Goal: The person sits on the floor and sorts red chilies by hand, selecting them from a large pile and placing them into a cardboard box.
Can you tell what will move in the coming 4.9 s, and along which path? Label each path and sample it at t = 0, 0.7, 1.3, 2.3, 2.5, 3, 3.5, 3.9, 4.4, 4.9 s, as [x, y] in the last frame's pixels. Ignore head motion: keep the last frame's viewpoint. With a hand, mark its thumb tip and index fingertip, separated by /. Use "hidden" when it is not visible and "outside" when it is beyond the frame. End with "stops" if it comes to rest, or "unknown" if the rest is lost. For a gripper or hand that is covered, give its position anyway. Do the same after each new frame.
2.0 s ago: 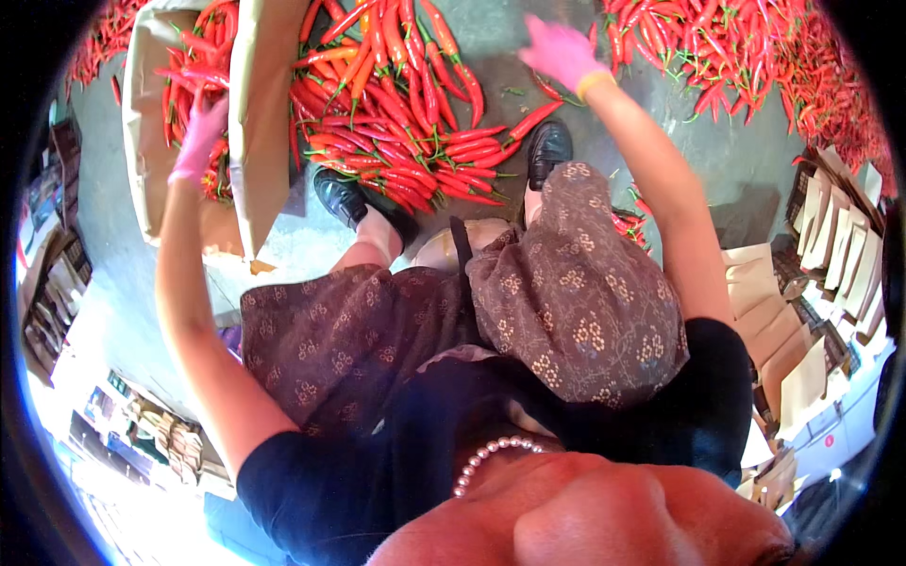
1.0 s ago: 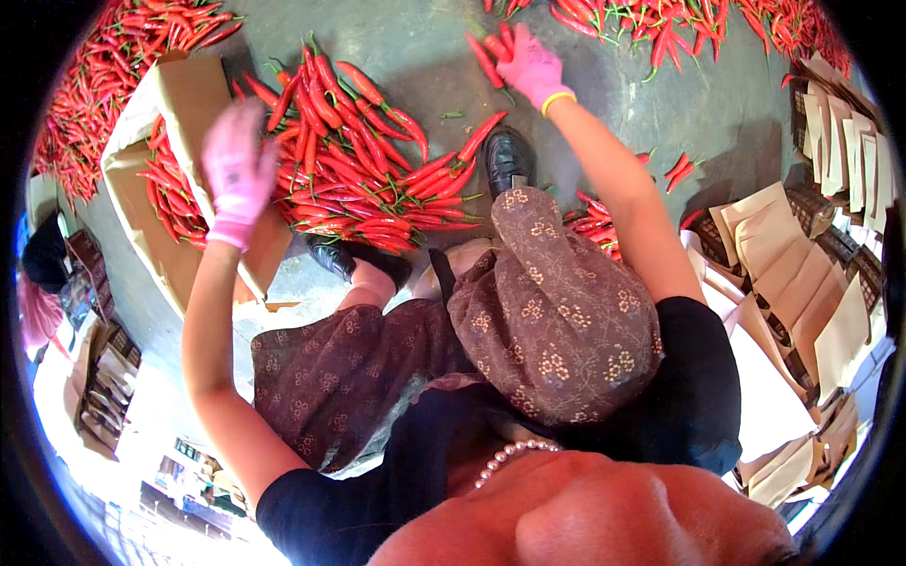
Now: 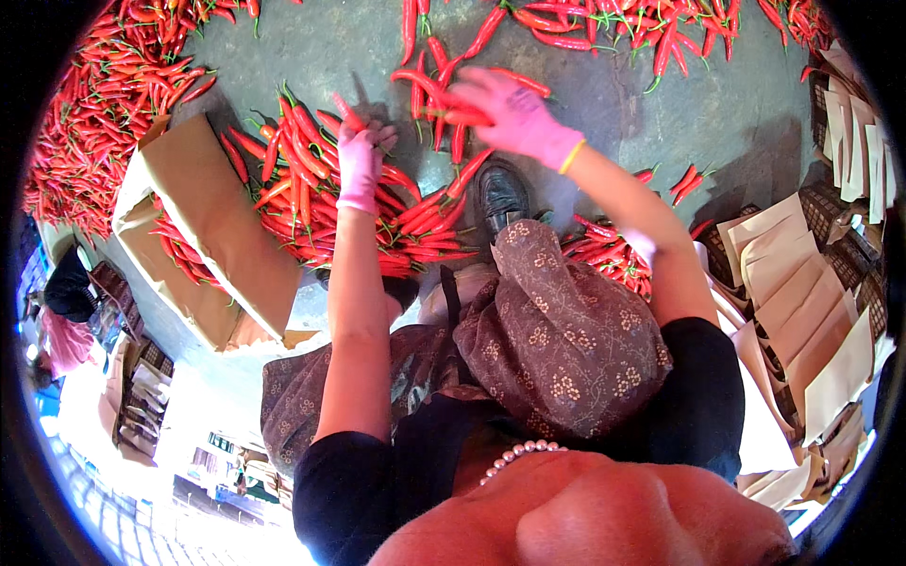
bunch of red chilies: [442, 99] [433, 86] [433, 87] [406, 52] [214, 221] hidden hidden hidden hidden hidden
small bunch of red chilies: hidden hidden hidden hidden hidden hidden hidden [567, 80] [547, 106] [530, 109]
pair of red chilies: hidden hidden hidden hidden hidden hidden hidden [317, 34] [504, 26] [475, 97]
left hand: [375, 129]/[368, 113] outside [408, 96]/[417, 66] [407, 82]/[409, 58] [199, 248]/[191, 214] [232, 323]/[213, 301] [282, 17]/outside [301, 54]/[289, 36] [522, 33]/[512, 14] [495, 103]/[501, 94]
right hand: [477, 117]/[452, 85] [535, 48]/[516, 18] [509, 27]/outside [414, 84]/[404, 23] [175, 233]/[135, 166] [407, 99]/[380, 80] [410, 19]/[405, 10] [561, 99]/[583, 73] [540, 112]/[548, 84] [524, 117]/[518, 89]

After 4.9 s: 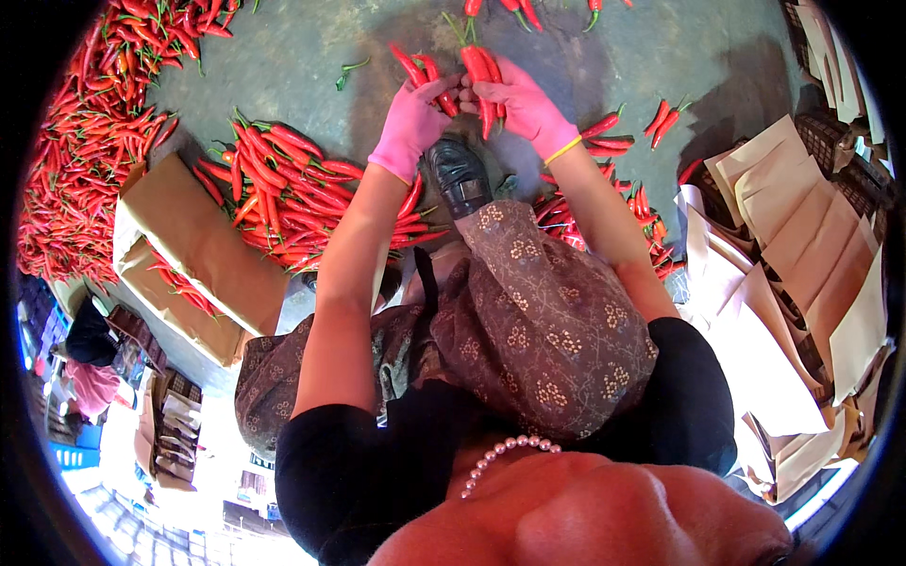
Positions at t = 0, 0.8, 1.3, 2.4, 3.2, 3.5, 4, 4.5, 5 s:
pair of red chilies: [426, 78] [511, 11] hidden hidden hidden hidden hidden hidden hidden
bunch of red chilies: hidden hidden [342, 73] [345, 100] [389, 90] [348, 91] outside [420, 32] [420, 11]
left hand: [447, 79]/[454, 69] [492, 18]/[496, 1] [362, 85]/[363, 70] [368, 104]/[361, 91] [385, 110]/[377, 78] [365, 106]/[340, 89] [354, 14]/outside [430, 51]/[399, 24] [433, 35]/[410, 5]
right hand: [476, 87]/[468, 60] outside [479, 15]/[478, 4] [485, 2]/outside [470, 69]/[482, 46] [519, 18]/outside outside [504, 19]/outside [522, 54]/[532, 19]

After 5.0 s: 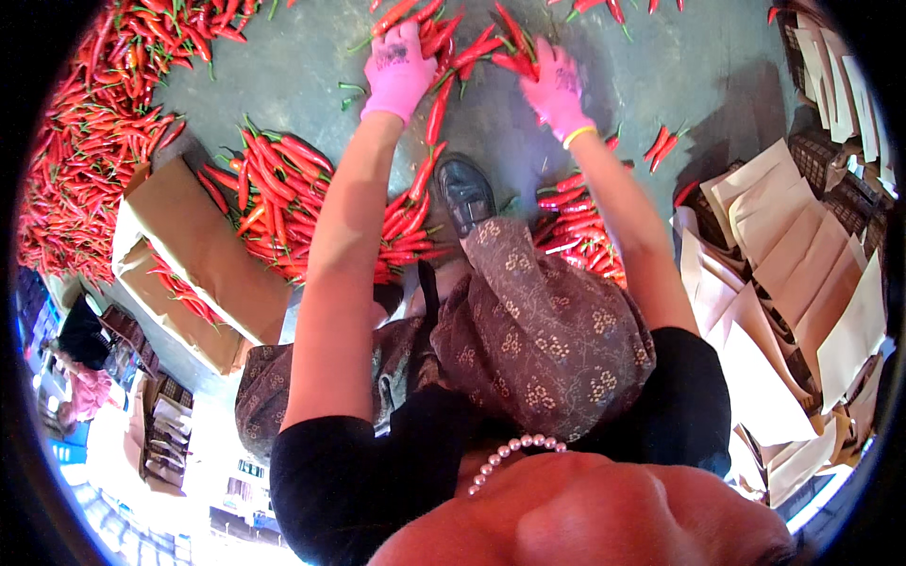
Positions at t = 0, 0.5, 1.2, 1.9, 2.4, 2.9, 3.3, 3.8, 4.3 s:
bunch of red chilies: [425, 31] [448, 69] [195, 267] hidden hidden hidden hidden hidden hidden
pair of red chilies: hidden hidden hidden [381, 111] [255, 175] hidden hidden hidden hidden
red chili: hidden hidden hidden [268, 197] [222, 256] hidden hidden hidden hidden
left hand: [436, 55]/[415, 25] [451, 58]/[453, 50] [207, 294]/[188, 288] [260, 214]/[258, 202] [229, 273]/[236, 260] [228, 296]/[195, 290] [245, 330]/[221, 319] [271, 355]/[249, 335] [258, 360]/[215, 358]
right hand: [521, 76]/[532, 42] [470, 79]/[467, 39] [388, 115]/[380, 88] [378, 125]/[368, 113] [262, 194]/[249, 182] [145, 301]/[140, 286] [163, 300]/[155, 295] [202, 300]/[199, 287] [145, 225]/[138, 216]

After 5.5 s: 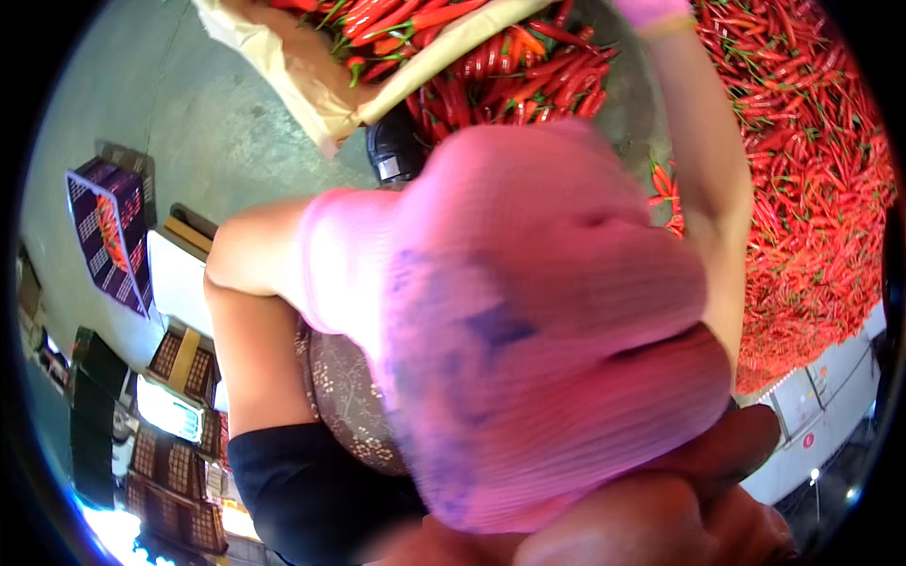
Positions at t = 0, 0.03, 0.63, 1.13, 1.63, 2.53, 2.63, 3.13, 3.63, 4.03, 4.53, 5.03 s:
bunch of red chilies: hidden hidden hidden hidden [621, 162] [637, 142] [620, 116] [574, 69] [603, 57] [585, 108] [587, 68] [611, 115]
left hand: [513, 271]/[552, 274] [511, 270]/[551, 272] outside [590, 35]/[623, 32] [605, 158]/[618, 148] [629, 161]/[631, 153] [615, 137]/[617, 127] [577, 94]/[578, 80] [591, 72]/[595, 63] [573, 122]/[580, 92] [583, 87]/[580, 75] [600, 125]/[606, 101]
right hand: outside outside [550, 291]/[553, 278] [628, 180]/[640, 180] [639, 174]/[645, 169] [638, 192]/[636, 187] [644, 199]/[642, 193] [610, 171]/[620, 168] [623, 161]/[630, 154] [647, 199]/[663, 204] [547, 175]/[547, 177] [580, 202]/[594, 191]

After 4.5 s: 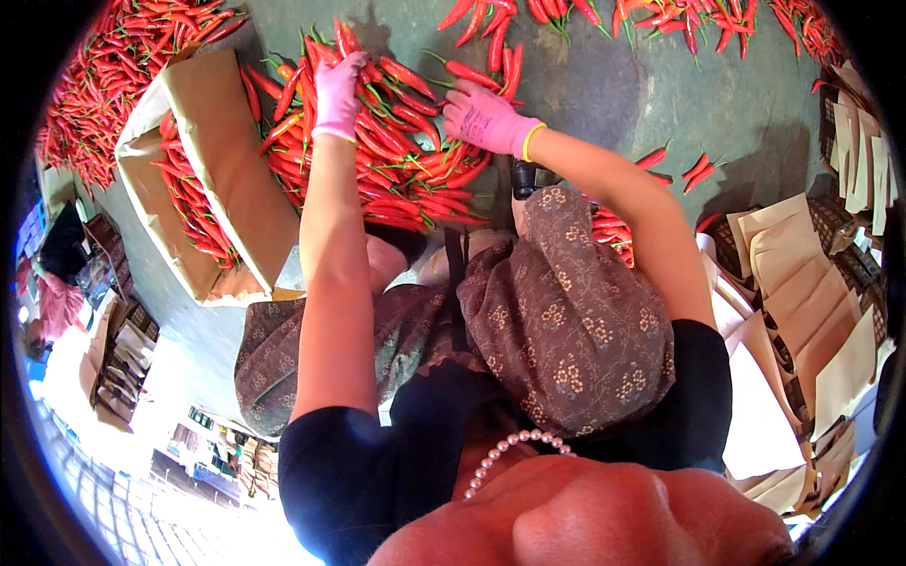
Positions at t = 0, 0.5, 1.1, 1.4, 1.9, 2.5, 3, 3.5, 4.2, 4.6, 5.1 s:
bunch of red chilies: [340, 45] [433, 3] [328, 62] [166, 166] hidden hidden hidden hidden hidden hidden hidden
small bunch of red chilies: hidden [496, 106] [512, 12] [173, 89] hidden hidden hidden hidden hidden hidden hidden
left hand: [362, 52]/[351, 50] [439, 23]/[416, 3] [341, 78]/[345, 61] [188, 180]/[192, 157] [204, 216]/[193, 215] [213, 173]/[204, 169] [173, 216]/[164, 217] [342, 127]/[360, 91] [384, 65]/[389, 52] [351, 42]/[348, 42] [459, 119]/[457, 107]
right hand: [459, 121]/[463, 122] [501, 106]/[493, 84] outside [161, 136]/[168, 127] [443, 12]/outside [636, 195]/[643, 187] [578, 119]/[592, 95] [491, 65]/[481, 54] [513, 59]/[490, 39] [432, 107]/[420, 93] [570, 82]/[553, 64]

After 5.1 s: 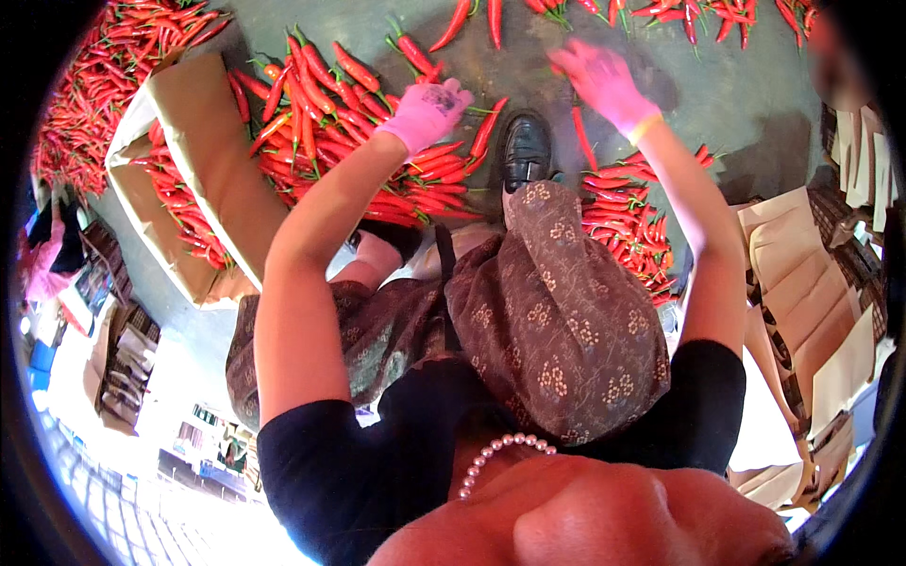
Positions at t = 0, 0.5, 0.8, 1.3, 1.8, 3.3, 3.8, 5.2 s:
bunch of red chilies: hidden hidden hidden [408, 64] [387, 51] outside [460, 61] hidden
left hand: [459, 110]/[458, 98] [376, 27]/[373, 17] [470, 92]/[476, 68] [392, 76]/[396, 59] [396, 67]/[391, 50] outside [469, 67]/[467, 63] outside
right hand: [574, 75]/[557, 56] [455, 19]/[460, 18] [478, 44]/[471, 27] [572, 134]/[567, 115] outside [615, 127]/[612, 107] [518, 55]/[528, 35] outside

